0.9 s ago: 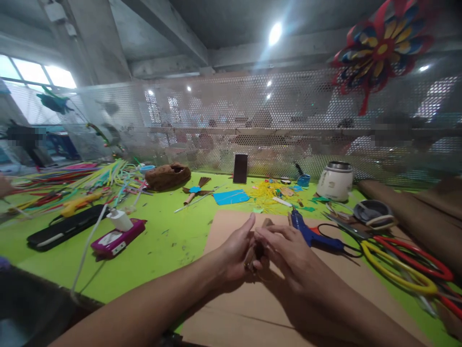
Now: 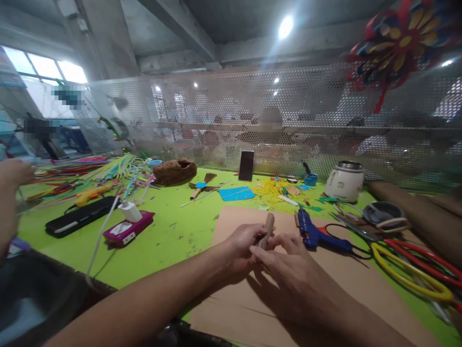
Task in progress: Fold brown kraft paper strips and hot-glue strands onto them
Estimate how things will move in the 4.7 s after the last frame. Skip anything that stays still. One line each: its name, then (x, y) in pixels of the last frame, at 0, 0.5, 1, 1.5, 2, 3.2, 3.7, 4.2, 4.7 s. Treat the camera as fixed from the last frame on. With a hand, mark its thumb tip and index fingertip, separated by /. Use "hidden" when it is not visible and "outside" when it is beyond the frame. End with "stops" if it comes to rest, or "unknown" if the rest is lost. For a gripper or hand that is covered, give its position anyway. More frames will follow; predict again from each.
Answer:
left hand: (270, 234)/(274, 233) (268, 235)/(272, 234) (263, 230)/(268, 228) (265, 223)/(273, 223) (268, 232)/(274, 231) (263, 221)/(275, 218) (265, 223)/(268, 219) (259, 209)/(262, 212) (272, 223)/(281, 213)
right hand: (262, 275)/(250, 254) (259, 282)/(245, 265) (258, 299)/(245, 291) (272, 282)/(259, 255) (268, 280)/(257, 243) (283, 259)/(273, 244) (274, 247)/(270, 259) (266, 257)/(267, 273) (279, 241)/(270, 251)

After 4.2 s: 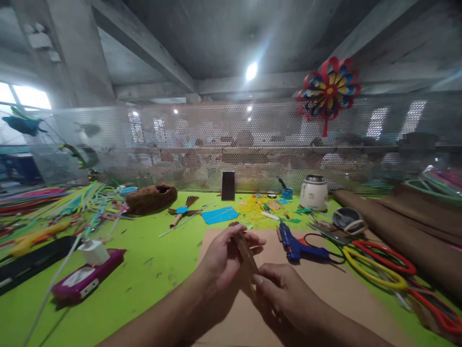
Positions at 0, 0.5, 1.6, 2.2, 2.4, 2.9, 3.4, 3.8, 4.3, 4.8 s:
folded brown kraft paper strip: (247, 258) (254, 251) (255, 232) (258, 250) (261, 256) (263, 263) (266, 242) (271, 233) (255, 245) (253, 257)
left hand: (243, 229)/(246, 231) (255, 242)/(263, 231) (267, 240)/(262, 248) (257, 260)/(265, 264) (258, 268)/(262, 271) (256, 268)/(261, 277) (251, 229)/(260, 242) (227, 218)/(227, 225) (267, 252)/(268, 242) (252, 232)/(251, 240)
right hand: (254, 280)/(257, 298) (264, 260)/(258, 272) (270, 279)/(263, 274) (287, 242)/(281, 229) (280, 254)/(268, 238) (278, 269)/(261, 254) (276, 250)/(269, 251) (283, 246)/(277, 238) (266, 262)/(265, 261) (257, 265)/(261, 274)

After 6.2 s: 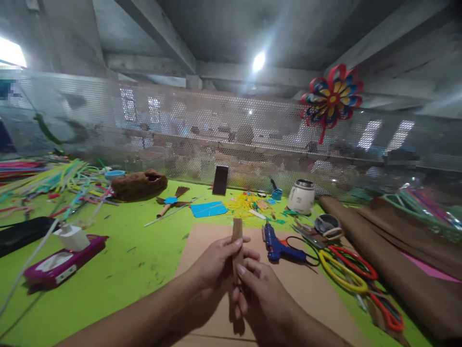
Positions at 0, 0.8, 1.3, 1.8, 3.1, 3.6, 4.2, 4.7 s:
folded brown kraft paper strip: (238, 251) (148, 185) (213, 219) (215, 232) (213, 232) (219, 236) (227, 241) (229, 246)
long yellow strand: hidden hidden hidden hidden (217, 173) (200, 232) (184, 286) (198, 301)
left hand: (245, 242)/(247, 240) (150, 174)/(170, 165) (216, 210)/(224, 212) (218, 221)/(224, 226) (218, 225)/(223, 227) unknown
right hand: (237, 265)/(231, 275) (258, 206)/(262, 213) unknown

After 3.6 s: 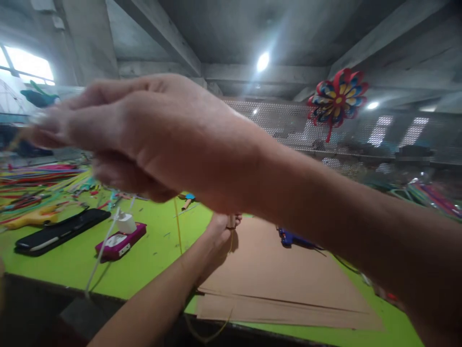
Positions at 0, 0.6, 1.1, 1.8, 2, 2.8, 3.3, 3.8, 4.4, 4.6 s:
folded brown kraft paper strip: (240, 220) (248, 224) (251, 227) (255, 230) (260, 228) (256, 230) (259, 233) (249, 215) (246, 214) (247, 219)
long yellow strand: (231, 213) (217, 256) (228, 268) (235, 268) (219, 255) (269, 206) (263, 225) (247, 226) (242, 230) (241, 239)

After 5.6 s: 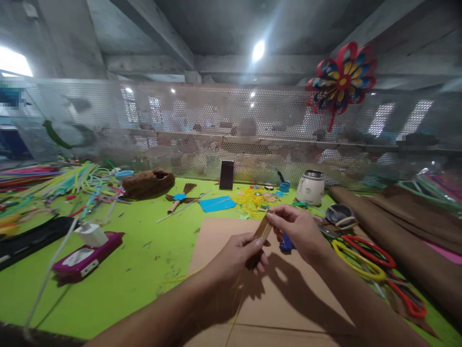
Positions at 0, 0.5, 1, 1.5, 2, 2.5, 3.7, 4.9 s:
folded brown kraft paper strip: (258, 241) (261, 240) (241, 223) (237, 223) (248, 229) (253, 232) (250, 227) (251, 233)
long yellow strand: (239, 285) (237, 293) (229, 278) (228, 274) (237, 281) stops
blue hot glue gun: (287, 243) (287, 243) (285, 238) (291, 235) (297, 226) (301, 223) (297, 229) (297, 231)
left hand: (265, 238)/(269, 248) (268, 244)/(271, 251) (246, 227)/(249, 229) (242, 226)/(245, 228) (251, 232)/(255, 236) (258, 236)/(262, 242) (254, 231)/(258, 236) (256, 232)/(262, 240)
right hand: (269, 215)/(268, 217) (270, 214)/(269, 211) (300, 235)/(294, 236) (298, 241)/(291, 235) (295, 235)/(291, 241) (299, 228)/(297, 244) (296, 234)/(301, 255) (295, 239)/(298, 247)

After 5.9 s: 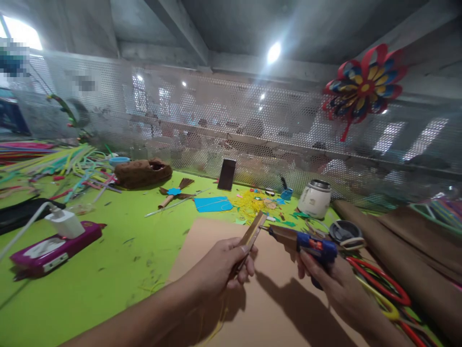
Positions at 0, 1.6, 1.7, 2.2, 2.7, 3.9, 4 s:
blue hot glue gun: (308, 245) (314, 238) (314, 239) (311, 244) (316, 238) (321, 235) (321, 235)
right hand: (305, 255)/(307, 274) (310, 251)/(313, 271) (310, 251)/(313, 271) (309, 251)/(311, 273) (313, 242)/(313, 261) (317, 239)/(314, 253) (317, 239)/(314, 253)

